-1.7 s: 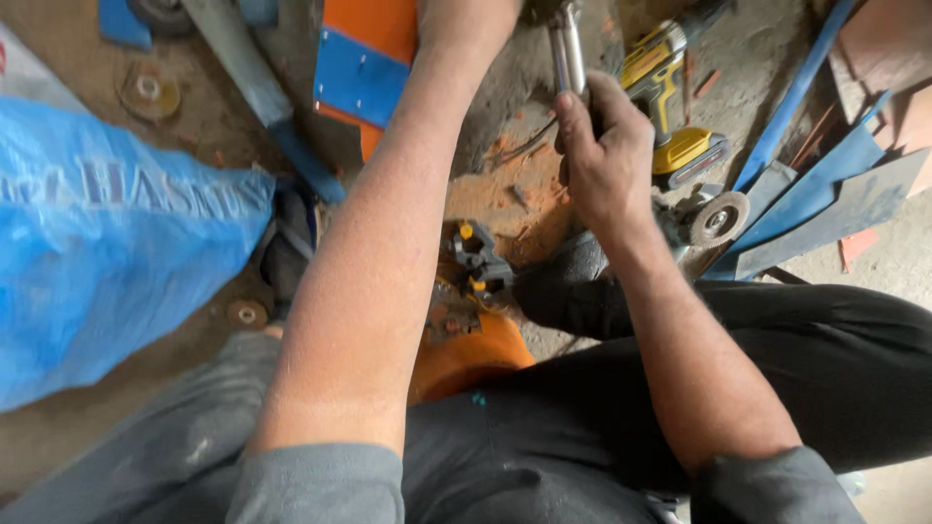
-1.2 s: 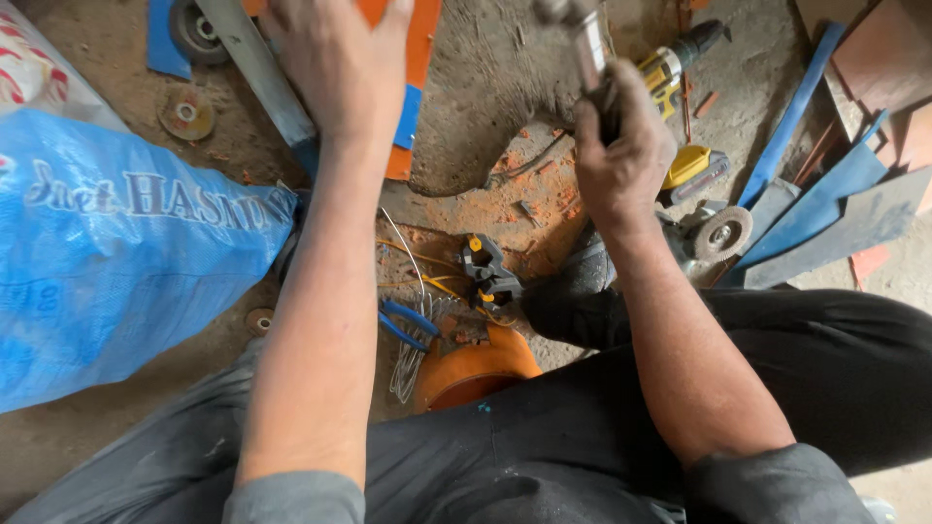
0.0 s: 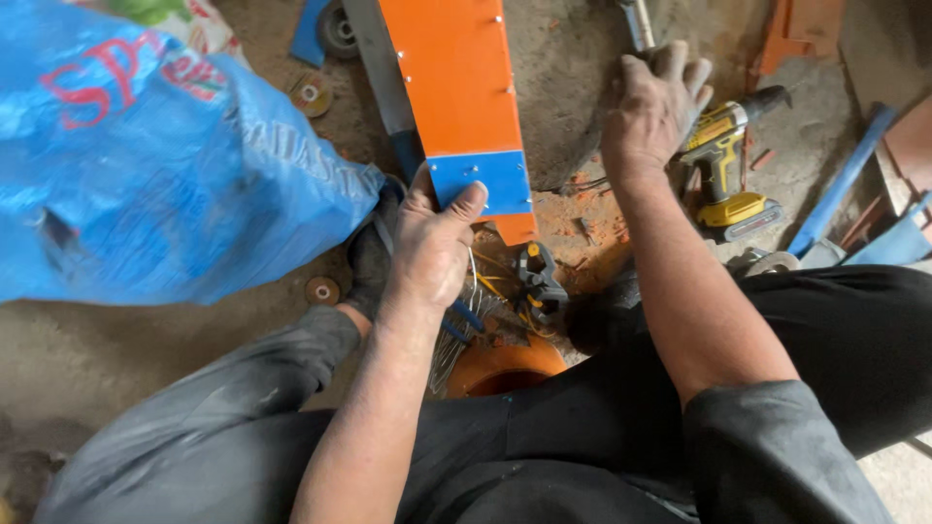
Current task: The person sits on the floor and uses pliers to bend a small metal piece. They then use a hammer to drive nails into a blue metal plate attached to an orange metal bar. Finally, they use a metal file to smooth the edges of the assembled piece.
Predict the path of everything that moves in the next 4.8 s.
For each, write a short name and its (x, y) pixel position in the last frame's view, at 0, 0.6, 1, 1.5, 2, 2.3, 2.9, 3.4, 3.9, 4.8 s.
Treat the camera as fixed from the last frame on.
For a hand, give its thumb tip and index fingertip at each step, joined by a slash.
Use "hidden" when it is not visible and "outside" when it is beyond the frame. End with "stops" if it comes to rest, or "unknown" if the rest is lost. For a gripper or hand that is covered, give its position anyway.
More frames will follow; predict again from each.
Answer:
orange sheath with blue plate: (449, 65) (361, 78) (350, 81) (342, 83) (361, 78) (427, 70) (540, 69) (429, 77) (444, 80) (444, 83)
hammer with black grip: (641, 32) (635, 16) (626, 43) (626, 43) (626, 43) (626, 43) (626, 43) (626, 43) (588, 162) (519, 205)
left hand: (476, 188)/(463, 153) (477, 224)/(442, 166) (466, 211)/(425, 153) (475, 223)/(448, 185) (487, 230)/(462, 193) (502, 227)/(480, 194) (518, 198)/(495, 155) (473, 159)/(464, 131) (461, 129)/(429, 125) (452, 116)/(431, 133)
right hand: (623, 75)/(621, 72) (631, 72)/(624, 71) (566, 161)/(568, 135) (535, 182)/(538, 168) (529, 180)/(536, 172) (540, 171)/(554, 170) (530, 157)/(537, 173) (621, 114)/(665, 60) (592, 191)/(593, 185) (532, 214)/(536, 210)

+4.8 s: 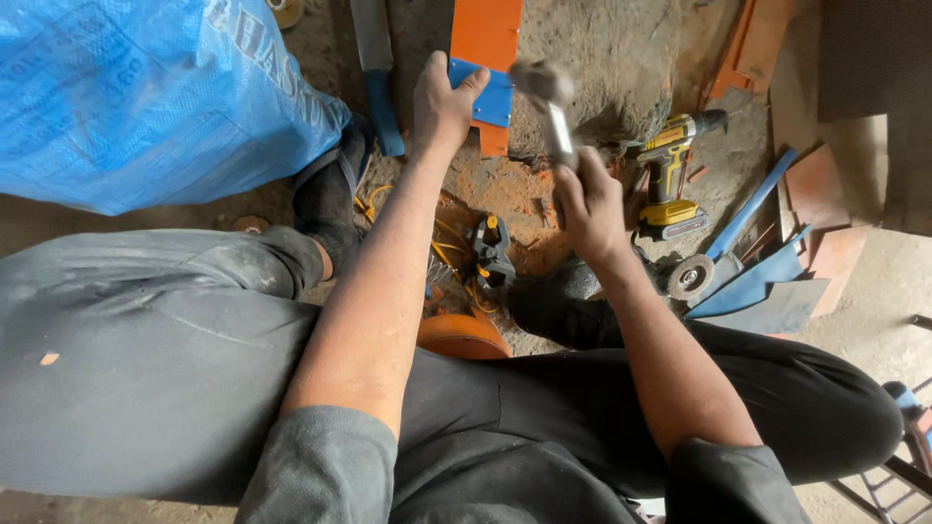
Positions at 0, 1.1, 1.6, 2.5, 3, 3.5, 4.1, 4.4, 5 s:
orange sheath with blue plate: (486, 26) (488, 9) (494, 11) outside outside outside outside outside outside
hammer with black grip: (562, 146) (563, 131) (559, 139) (687, 64) stops
left hand: (486, 61)/(456, 75) (492, 60)/(462, 64) (495, 74)/(462, 72) outside (403, 113)/(413, 108) (332, 240)/(333, 232) outside outside outside
right hand: (560, 165)/(558, 167) (560, 159)/(559, 168) (562, 167)/(562, 179) (584, 156)/(559, 129) (597, 225)/(564, 197) (598, 192)/(572, 162) (603, 193)/(561, 172) (670, 197)/(581, 188) (652, 159)/(586, 164)

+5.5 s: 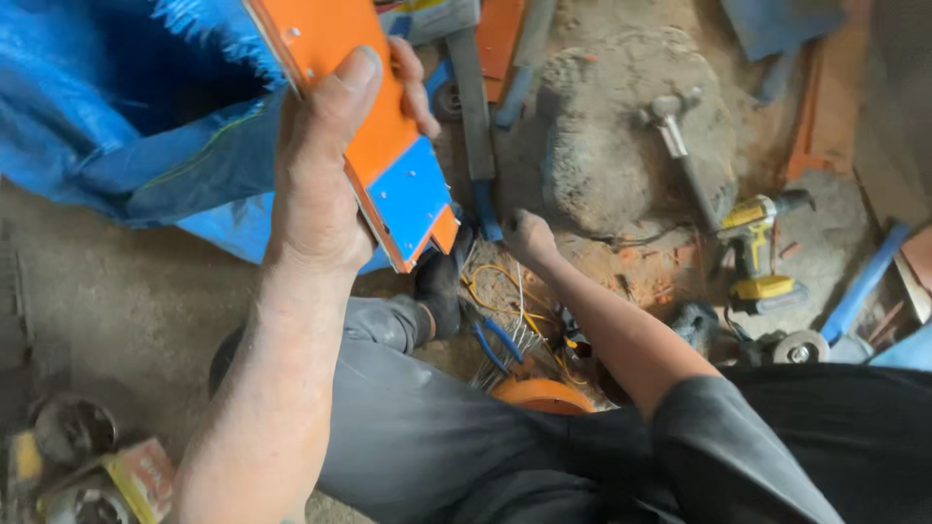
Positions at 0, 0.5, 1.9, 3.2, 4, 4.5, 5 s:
orange sheath with blue plate: (357, 102) (292, 29) outside outside outside (302, 39) (432, 92)
machete with blue handle: (472, 109) (425, 114) outside hidden hidden hidden outside
left hand: (347, 51)/(392, 45) (150, 8)/outside outside outside outside outside outside
right hand: (503, 216)/(510, 219) (463, 203)/(476, 203) (676, 318)/(689, 292) (648, 326)/(662, 305) (600, 308)/(622, 281) (608, 361)/(621, 305) (589, 324)/(605, 288)

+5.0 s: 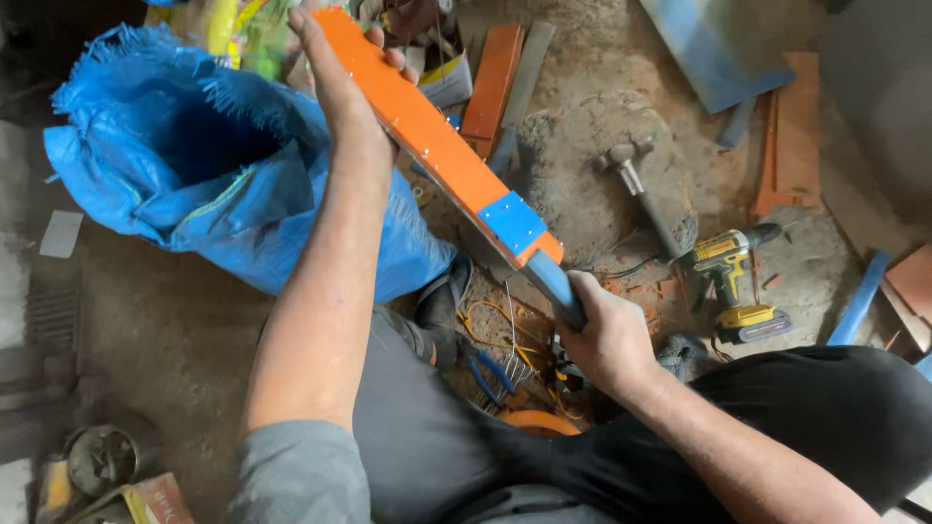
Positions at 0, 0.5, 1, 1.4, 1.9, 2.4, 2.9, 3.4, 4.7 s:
orange sheath with blue plate: (422, 134) (339, 137) (434, 134) (431, 139) (448, 165) (400, 142) (356, 117) (440, 135) (482, 138)
machete with blue handle: (542, 274) (496, 283) (549, 265) (552, 271) (540, 272) (522, 275) (519, 270) (562, 274) (572, 289)
left hand: (284, 15)/(348, 18) (262, 13)/(278, 24) (335, 11)/(351, 11) (352, 23)/(363, 28) (374, 45)/(363, 46) (325, 22)/(341, 44) (226, 4)/(270, 17) (320, 25)/(381, 20) (412, 43)/(411, 23)
right hand: (558, 308)/(568, 275) (554, 362)/(561, 334) (551, 306)/(567, 276) (545, 311)/(559, 283) (543, 320)/(552, 295) (557, 344)/(571, 323) (598, 365)/(603, 335) (573, 302)/(583, 270) (570, 331)/(563, 320)

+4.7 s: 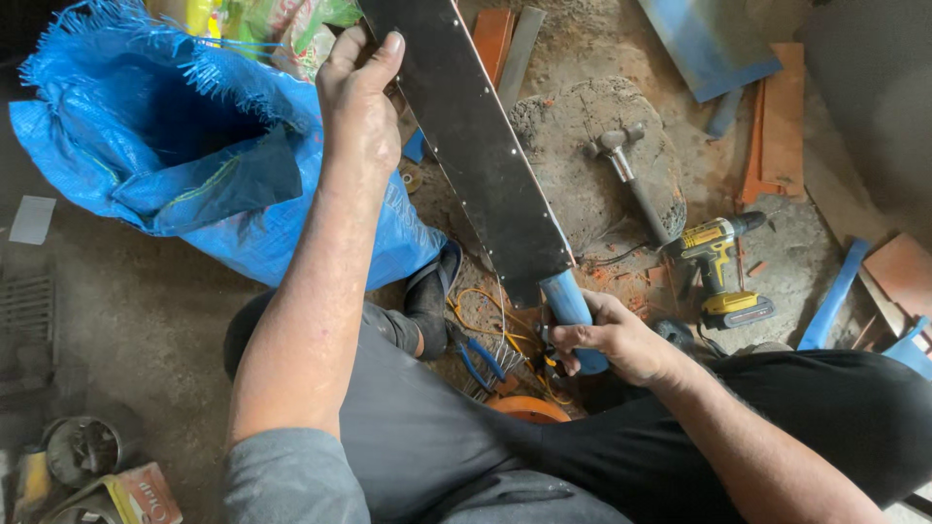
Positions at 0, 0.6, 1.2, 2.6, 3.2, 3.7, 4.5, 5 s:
orange sheath with blue plate: (469, 138) (468, 126) (476, 137) (470, 175) (384, 124) (416, 124) (436, 157) (327, 114)
machete with blue handle: (561, 291) (560, 296) (570, 287) (521, 282) (505, 288) (516, 272) (518, 276) (489, 266)
left hand: (395, 37)/(394, 16) (394, 35)/(406, 19) (451, 75)/(434, 41) (474, 168)/(485, 172) (387, 112)/(413, 113) (415, 126)/(440, 125) (428, 140)/(448, 146) (344, 106)/(374, 104)
right hand: (559, 335)/(552, 323) (540, 328)/(545, 313) (559, 310)/(575, 293) (525, 324)/(534, 308) (563, 408)/(569, 377) (546, 356)/(554, 335) (528, 346)/(540, 320) (548, 384)/(562, 357)

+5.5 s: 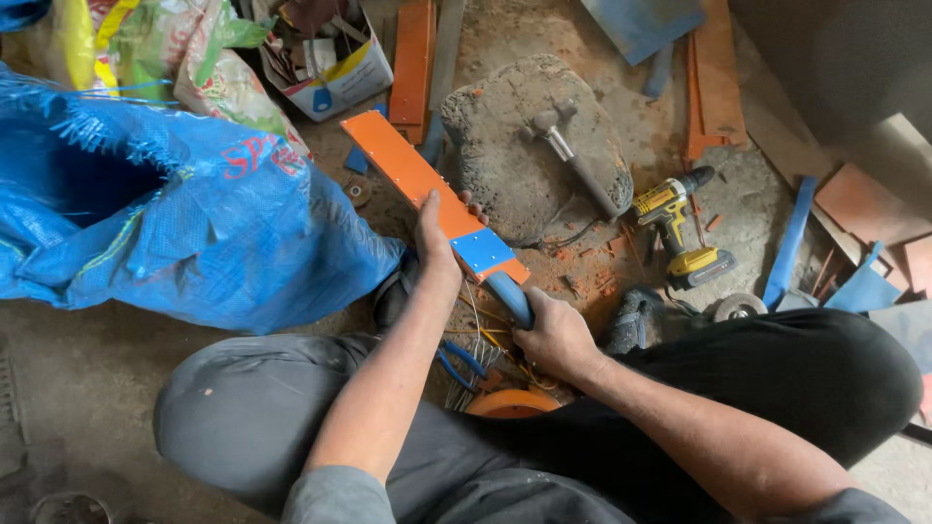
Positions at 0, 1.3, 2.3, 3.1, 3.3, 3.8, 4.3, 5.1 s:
orange sheath with blue plate: (430, 196) (459, 187) (573, 11) outside stops
machete with blue handle: (502, 288) (513, 296) (647, 104) (546, 32) stops
left hand: (432, 192)/(456, 192) (452, 181)/(467, 180) (471, 170)/(431, 162) (477, 167)/(437, 158) (486, 166)/(448, 158) (424, 178)/(412, 180) (400, 112)/(382, 113) (453, 126)/(436, 128)
right hand: (519, 331)/(528, 309) (516, 335)/(521, 313) (660, 156)/(667, 133) (625, 96)/(627, 89) (623, 169)/(618, 154) (533, 250)/(531, 232) (523, 261)/(522, 244) (525, 268)/(521, 251)

